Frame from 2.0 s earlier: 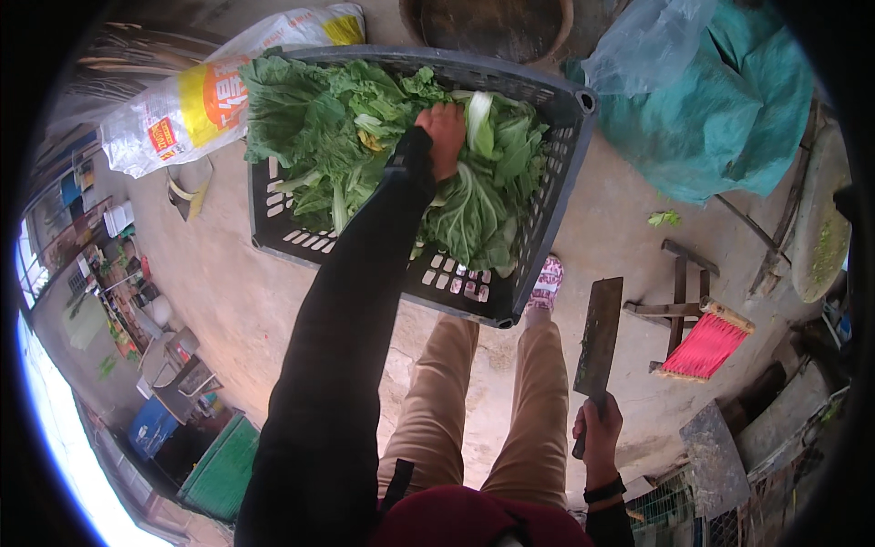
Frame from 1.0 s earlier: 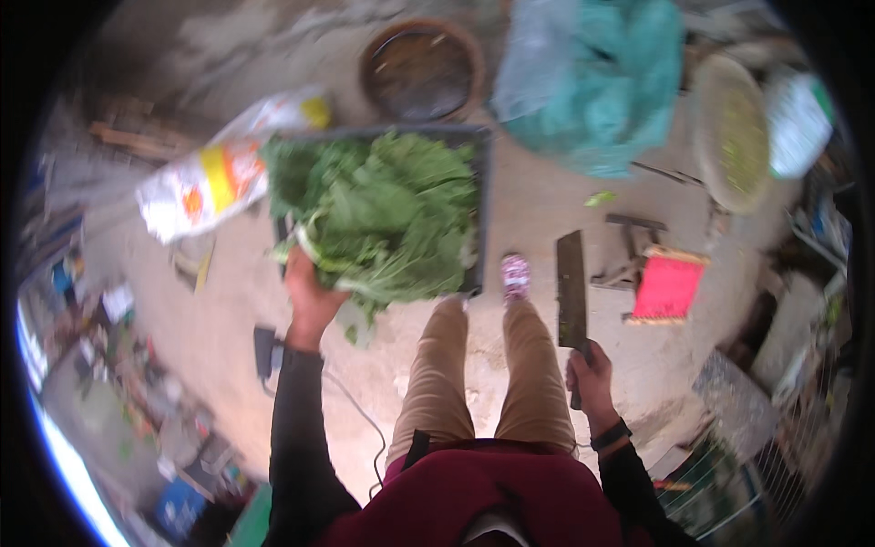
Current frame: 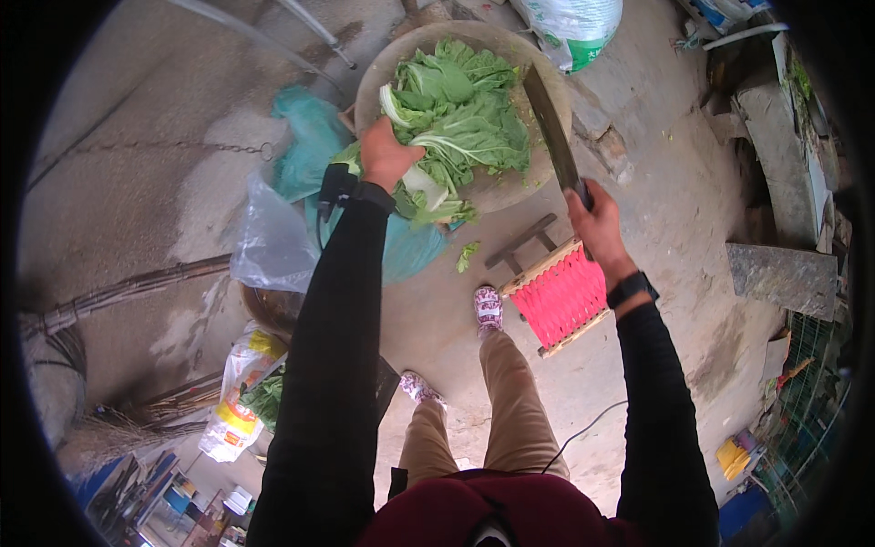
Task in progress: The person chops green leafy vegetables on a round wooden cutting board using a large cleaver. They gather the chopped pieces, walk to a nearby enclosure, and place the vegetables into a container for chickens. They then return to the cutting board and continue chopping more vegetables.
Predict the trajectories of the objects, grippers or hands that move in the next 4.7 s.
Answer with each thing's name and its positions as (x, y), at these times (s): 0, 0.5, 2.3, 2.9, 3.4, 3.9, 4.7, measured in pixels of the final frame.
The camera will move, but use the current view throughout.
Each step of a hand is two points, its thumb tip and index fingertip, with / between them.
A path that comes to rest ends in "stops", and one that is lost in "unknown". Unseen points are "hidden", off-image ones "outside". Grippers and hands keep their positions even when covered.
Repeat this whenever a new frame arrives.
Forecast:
large cleaver: (554, 134) (533, 114) (501, 81) stops
bunch of green leafy vegetables: (444, 126) (456, 129) (463, 144) (450, 139) (445, 145) (447, 152) (448, 123)
folding wooden stool with red woven seat: (558, 290) (558, 290) (562, 288) (538, 261) (533, 237) stops
left hand: (421, 148)/(401, 126) (439, 153)/(409, 130) (429, 163)/(398, 131) (425, 154)/(395, 125) (407, 164)/(376, 127) (375, 183)/(346, 169) (394, 125)/(385, 101)
right hand: (567, 194)/(570, 191) (549, 175)/(557, 176) (563, 259)/(561, 251) (563, 252)/(557, 251) (514, 200)/(503, 189) (472, 107)/(455, 94) (479, 73)/(461, 63)

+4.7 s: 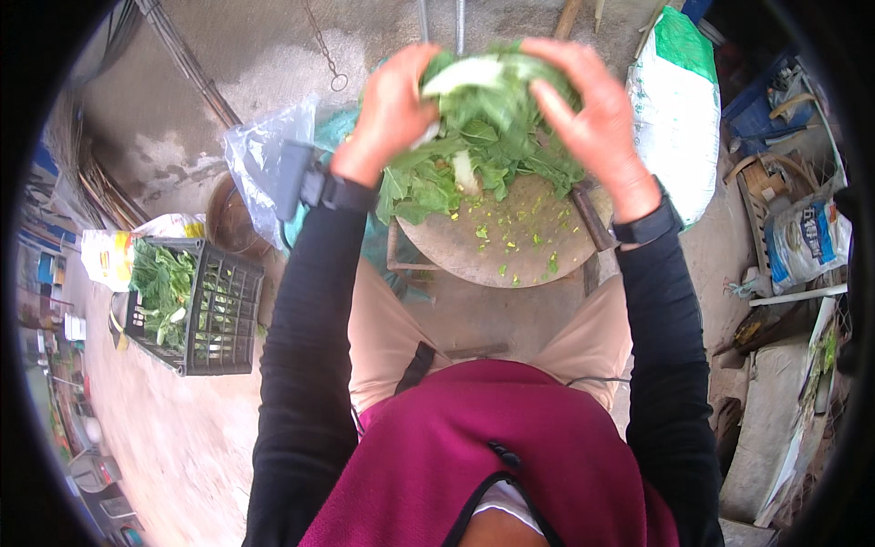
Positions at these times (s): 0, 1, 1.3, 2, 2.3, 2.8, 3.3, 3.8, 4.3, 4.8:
bunch of green leafy vegetables: (481, 126) (485, 155) (480, 159) (479, 170) (471, 168) (463, 162) (449, 177) (461, 169) (488, 168) (493, 170)
left hand: (439, 103)/(449, 73) (449, 115)/(448, 80) (442, 118)/(439, 87) (497, 232)/(531, 200) (508, 225)/(510, 218) (520, 225)/(521, 218) (490, 249)/(498, 230) (403, 191)/(390, 138) (466, 176)/(451, 115) (476, 177)/(480, 117)
right hand: (542, 92)/(532, 61) (481, 203)/(489, 191) (487, 208)/(503, 203) (572, 249)/(569, 241) (559, 244)/(567, 231) (533, 228)/(528, 239) (561, 214)/(552, 197) (510, 234)/(506, 206) (542, 212)/(545, 177) (521, 210)/(523, 190)

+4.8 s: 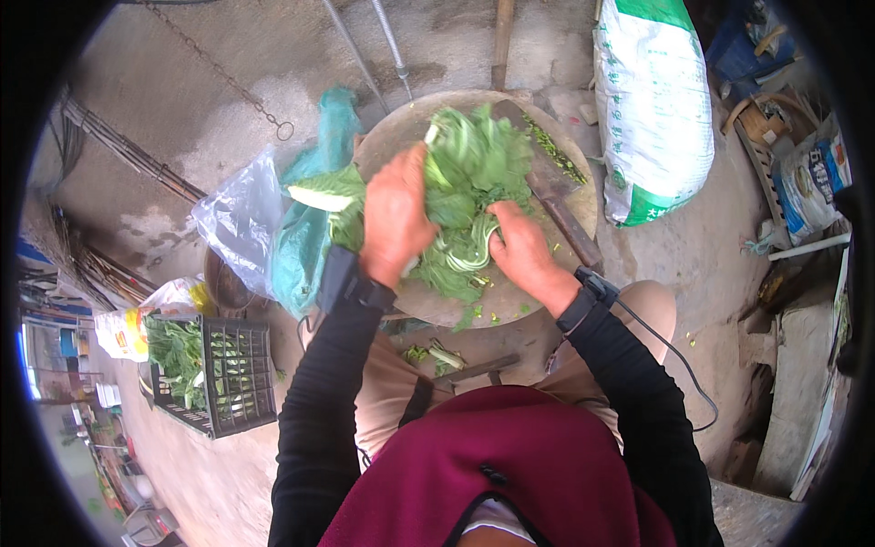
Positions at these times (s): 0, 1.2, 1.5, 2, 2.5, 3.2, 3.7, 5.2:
large cleaver: (543, 171) (543, 171) (543, 171) (543, 171) (539, 158) (569, 126) (535, 173) (539, 154)
bunch of green leafy vegetables: (451, 198) (459, 216) (463, 216) (447, 182) (452, 181) (456, 190) (447, 195) (447, 196)
left hand: (435, 210)/(420, 146) (454, 240)/(437, 160) (454, 225)/(438, 142) (428, 194)/(408, 133) (432, 232)/(436, 163) (429, 206)/(424, 149) (435, 214)/(430, 174) (434, 215)/(446, 145)
right hand: (494, 232)/(491, 210) (452, 151)/(460, 152) (455, 156)/(458, 156) (493, 218)/(497, 190) (557, 210)/(557, 186) (587, 196)/(589, 186) (562, 260)/(571, 264) (557, 216)/(563, 231)

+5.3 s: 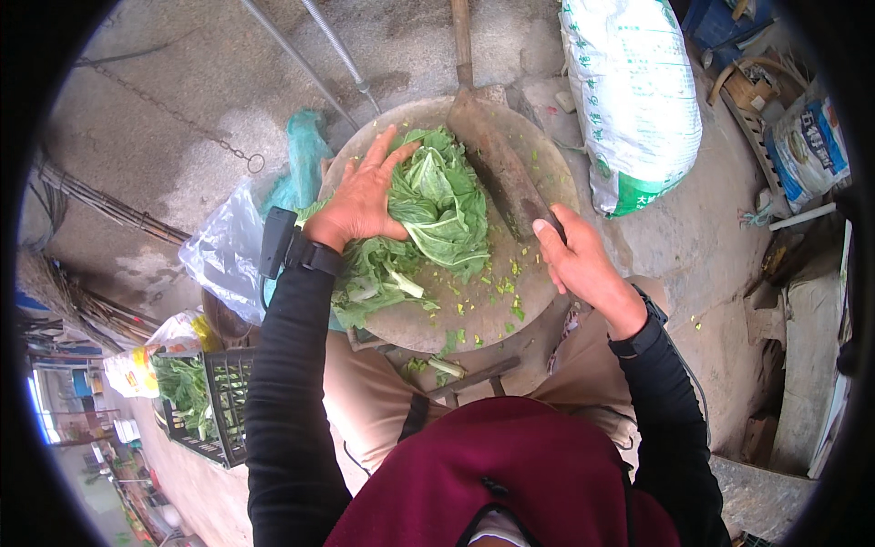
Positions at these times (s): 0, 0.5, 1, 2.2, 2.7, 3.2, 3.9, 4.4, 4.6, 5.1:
large cleaver: (498, 161) (485, 121) (480, 90) (428, 148) (450, 113) (466, 107) (435, 151) (446, 146) (448, 99) (448, 133)
left hand: (404, 233)/(413, 149) (412, 227)/(392, 163) (423, 225)/(388, 164) (426, 223)/(390, 176) (422, 225)/(383, 168) (423, 228)/(382, 165) (420, 227)/(380, 167) (420, 226)/(381, 167) (421, 226)/(381, 166) (413, 239)/(379, 175)
right hand: (534, 226)/(545, 239) (525, 195)/(542, 202) (502, 164)/(522, 167) (477, 191)/(496, 192) (491, 163)/(507, 168) (504, 154)/(516, 150) (476, 180)/(489, 171) (486, 177)/(502, 178) (500, 145)/(512, 149) (505, 200)/(524, 200)

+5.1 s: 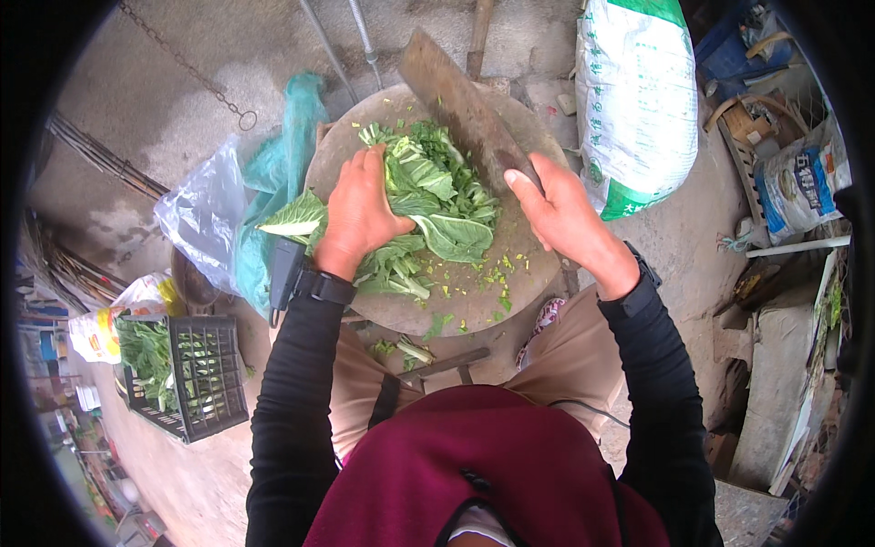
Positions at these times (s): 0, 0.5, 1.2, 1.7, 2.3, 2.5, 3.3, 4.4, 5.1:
large cleaver: (462, 112) (456, 156) (456, 135) (432, 139) (432, 129) (422, 71) (433, 88) (391, 141) (452, 91)
left hand: (405, 214)/(381, 145) (412, 190)/(369, 134) (413, 214)/(376, 142) (417, 210)/(378, 140) (417, 213)/(370, 148) (416, 212)/(374, 152) (414, 213)/(373, 160) (414, 213)/(376, 166) (413, 211)/(373, 168)
right hand: (508, 187)/(525, 190) (490, 196)/(512, 198) (490, 195)/(505, 195) (468, 192)/(487, 191) (473, 182)/(492, 184) (469, 164)/(490, 165) (480, 169)/(503, 175) (428, 175)/(453, 178) (479, 172)/(498, 183)

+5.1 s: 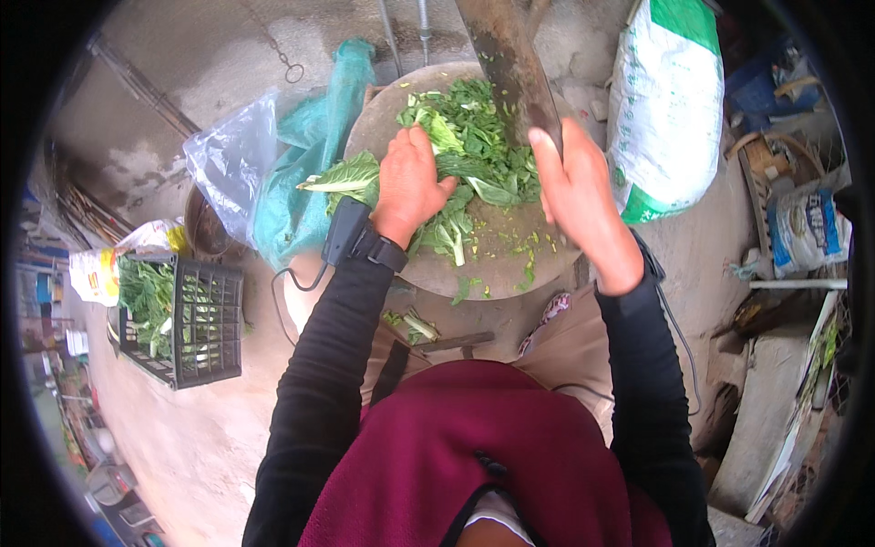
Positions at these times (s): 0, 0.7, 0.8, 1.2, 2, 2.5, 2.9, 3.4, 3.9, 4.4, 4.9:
large cleaver: (513, 68) (498, 138) (497, 139) (511, 99) (547, 73) (523, 106) (473, 109) (483, 99) (477, 121) (492, 127) (449, 108)
bunch of green leafy vegetables: (451, 171) (425, 174) (425, 174) (441, 163) (453, 169) (457, 173) (453, 173) (443, 178) (438, 184) (449, 185) (440, 183)
left hand: (450, 178)/(419, 131) (431, 174)/(401, 94) (435, 181)/(409, 109) (431, 155)/(429, 94) (431, 178)/(423, 128) (428, 166)/(438, 131) (428, 168)/(436, 131) (431, 173)/(426, 137) (446, 152)/(440, 122) (450, 146)/(454, 133) (448, 143)/(449, 130)
right hand: (527, 142)/(541, 157) (518, 196)/(531, 204) (518, 198)/(530, 205) (532, 171)/(548, 179) (555, 140)/(567, 149) (551, 160)/(566, 163) (505, 151)/(522, 154) (519, 161)/(538, 170) (513, 195)/(528, 196) (539, 194)/(553, 195) (488, 158)/(495, 155)

